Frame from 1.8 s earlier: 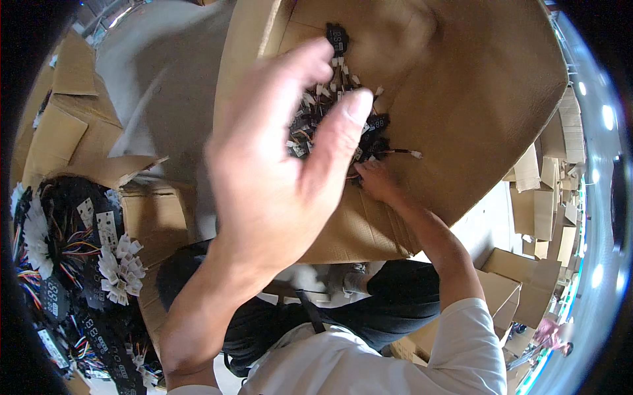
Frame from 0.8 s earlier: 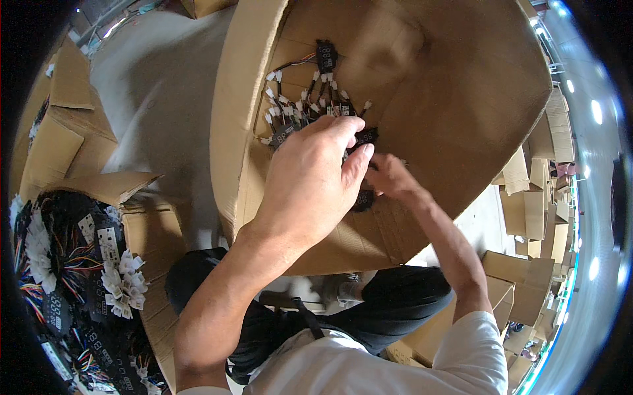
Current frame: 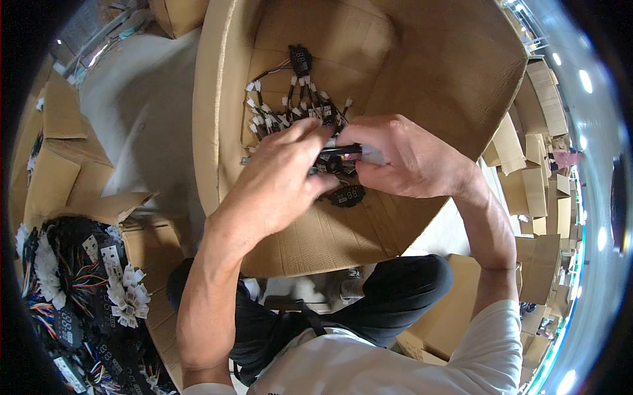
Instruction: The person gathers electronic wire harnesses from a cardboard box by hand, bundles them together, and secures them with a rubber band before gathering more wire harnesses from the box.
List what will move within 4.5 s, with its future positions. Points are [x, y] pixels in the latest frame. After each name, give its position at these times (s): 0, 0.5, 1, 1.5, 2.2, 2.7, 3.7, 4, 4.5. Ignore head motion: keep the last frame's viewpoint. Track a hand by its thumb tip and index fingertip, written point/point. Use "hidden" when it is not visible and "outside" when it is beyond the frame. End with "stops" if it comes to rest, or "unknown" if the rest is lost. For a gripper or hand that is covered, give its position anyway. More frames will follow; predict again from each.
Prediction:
bundle of wire harnesses with white connectors: [338, 153] [277, 100] [286, 99] [290, 111] [289, 131] [268, 141] [383, 218] [374, 202] [300, 149]
wire harness with black display module: [345, 196] [345, 196] [340, 200] [343, 170] [384, 148] hidden hidden hidden hidden
wire harness with black display module: hidden hidden hidden hidden hidden hidden hidden [291, 136] [344, 127]
left hand: [334, 155]/[328, 141] [286, 104]/[281, 127] [296, 105]/[288, 126] [310, 103]/[303, 114] [331, 110]/[312, 113] [320, 125]/[288, 78] [374, 230]/[382, 198] [370, 212]/[372, 186] [315, 130]/[317, 128]
right hand: [365, 167]/[350, 152] [328, 169]/[326, 163] [330, 192]/[328, 184] [357, 149]/[357, 146] [352, 140]/[346, 122] [316, 186]/[316, 184] [288, 140]/[294, 130] [281, 132]/[288, 131] [338, 134]/[347, 139]

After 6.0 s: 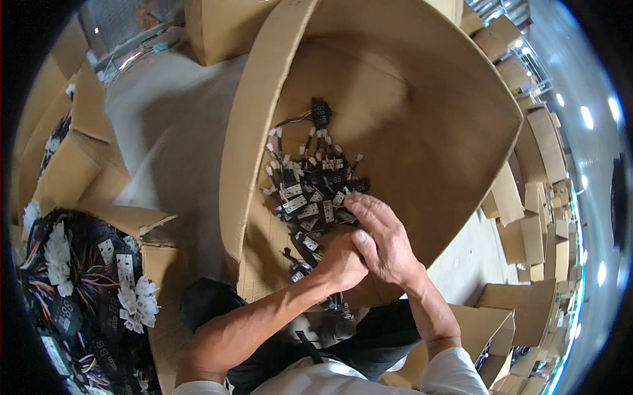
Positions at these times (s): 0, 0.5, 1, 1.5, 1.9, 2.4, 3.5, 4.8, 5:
bundle of wire harnesses with white connectors: [321, 272] [385, 247] [364, 241] [371, 237] [361, 233] [392, 275] [366, 249] [332, 243] [361, 241]
wire harness with black display module: hidden hidden [329, 173] [385, 185] hidden hidden hidden hidden hidden
left hand: [375, 253]/[375, 242] [378, 251]/[374, 243] [371, 244]/[364, 243] [378, 236]/[386, 223] [373, 230]/[373, 217] [396, 275]/[399, 252] [374, 247]/[375, 232] [357, 244]/[352, 221] [370, 244]/[364, 222]
right hand: [352, 239]/[349, 206] [318, 182]/[325, 170] [320, 184]/[324, 180] [383, 182]/[384, 187] [371, 229]/[370, 218] [364, 198]/[356, 196] [330, 161]/[330, 159] [273, 178]/[285, 175] [298, 173]/[303, 169]

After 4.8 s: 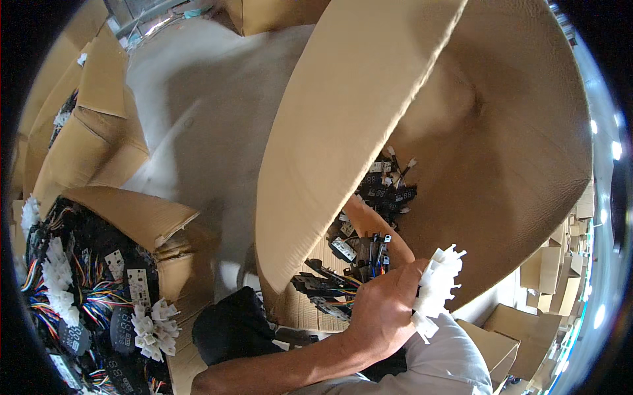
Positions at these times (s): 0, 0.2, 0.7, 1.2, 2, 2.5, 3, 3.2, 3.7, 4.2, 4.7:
bundle of wire harnesses with white connectors: [420, 288] [452, 296] [454, 305] [447, 290] [444, 296] [448, 304] [449, 295] [441, 291] [452, 297] [447, 311] [439, 303]
left hand: [446, 295]/[449, 270] [459, 300]/[462, 277] [463, 309]/[468, 288] [449, 288]/[456, 270] [456, 311]/[459, 297] [460, 319]/[458, 300] [459, 306]/[456, 288] [453, 297]/[452, 282] [461, 309]/[472, 295] [453, 319]/[458, 301] [446, 313]/[445, 294]
right hand: [343, 166]/[356, 164] [371, 164]/[376, 160] [362, 184]/[371, 176] [384, 178]/[383, 183] [455, 281]/[448, 269] [417, 171]/[433, 165] [429, 165]/[439, 162] [444, 169]/[447, 168] [471, 301]/[474, 274] [371, 200]/[375, 185] [349, 178]/[354, 171]

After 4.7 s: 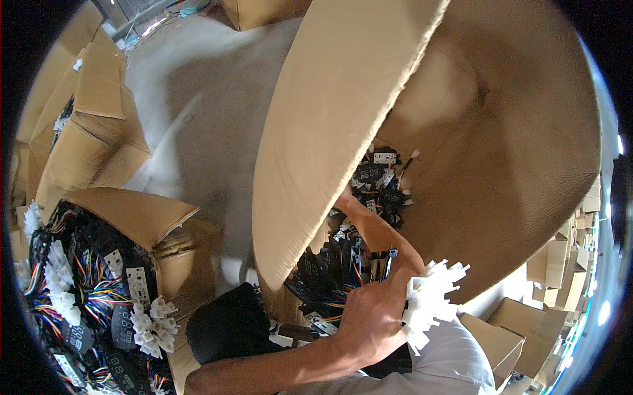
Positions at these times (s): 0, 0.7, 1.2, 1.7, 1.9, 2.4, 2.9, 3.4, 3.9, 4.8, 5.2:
bundle of wire harnesses with white connectors: [410, 296] [379, 258] [383, 253] [397, 255] [382, 256] [406, 296] [391, 315] [414, 316] [402, 290] [375, 276] [386, 265]
wire harness with black display module: hidden [462, 199] [466, 230] hidden hidden hidden hidden hidden hidden hidden hidden
left hand: [419, 306]/[416, 286] [409, 269]/[408, 261] [410, 250]/[406, 239] [429, 262]/[426, 234] [415, 248]/[411, 224] [413, 314]/[420, 298] [411, 338]/[411, 323] [423, 341]/[425, 321] [423, 305]/[425, 292] [414, 293]/[409, 274] [404, 284]/[400, 266]
right hand: [317, 175]/[322, 167] [466, 194]/[461, 188] [476, 224]/[473, 220] [416, 267]/[425, 254] [419, 267]/[421, 257] [375, 255]/[375, 253] [380, 196]/[380, 196] [376, 220]/[382, 221] [437, 283]/[437, 272] [342, 131]/[349, 112] [325, 127]/[330, 124]

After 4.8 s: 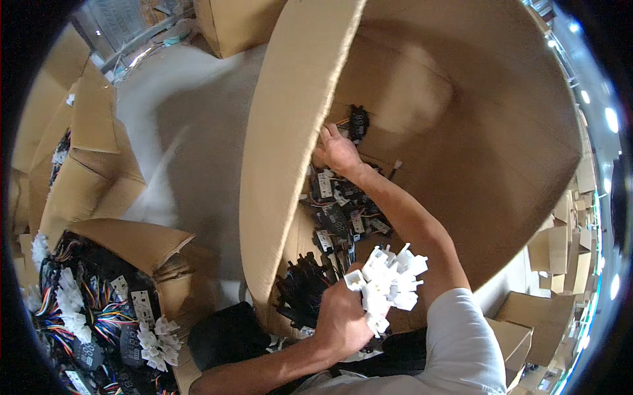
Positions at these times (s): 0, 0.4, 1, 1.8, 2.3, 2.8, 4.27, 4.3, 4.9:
bundle of wire harnesses with white connectors: [366, 286] [375, 276] [372, 313] [373, 336] [356, 325] [394, 310] [404, 348] [405, 348] [408, 311]
wire harness with black display module: [358, 122] [368, 132] [438, 209] hidden hidden hidden hidden hidden hidden
left hand: [404, 301]/[398, 283] [394, 293]/[389, 276] [395, 319]/[401, 308] [393, 362]/[394, 340] [386, 337]/[394, 321] [417, 314]/[424, 298] [411, 303]/[414, 259] [414, 303]/[417, 258] [402, 285]/[411, 252]
right hand: [334, 149]/[340, 130] [319, 146]/[324, 142] [463, 167]/[461, 163] [388, 194]/[387, 197] [410, 171]/[405, 180] [450, 313]/[448, 291] [413, 360]/[456, 298] [413, 355]/[456, 296] [416, 357]/[428, 300]

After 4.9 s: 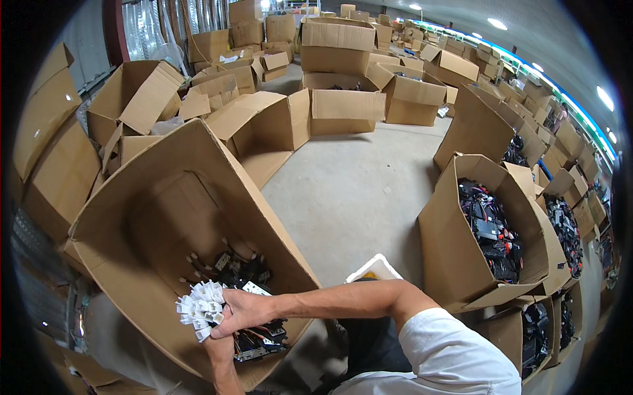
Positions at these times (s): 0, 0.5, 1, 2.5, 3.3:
bundle of wire harnesses with white connectors: [223, 318] [220, 309] [226, 310] [198, 315] [209, 315]
left hand: [224, 309]/[204, 293] [235, 319]/[218, 304] [243, 309]/[228, 293] [179, 298]/[176, 301] [200, 294]/[193, 295]
right hand: [217, 335]/[195, 308] [215, 336]/[193, 302] [217, 330]/[202, 301] [259, 336]/[255, 318] [240, 324]/[241, 318]

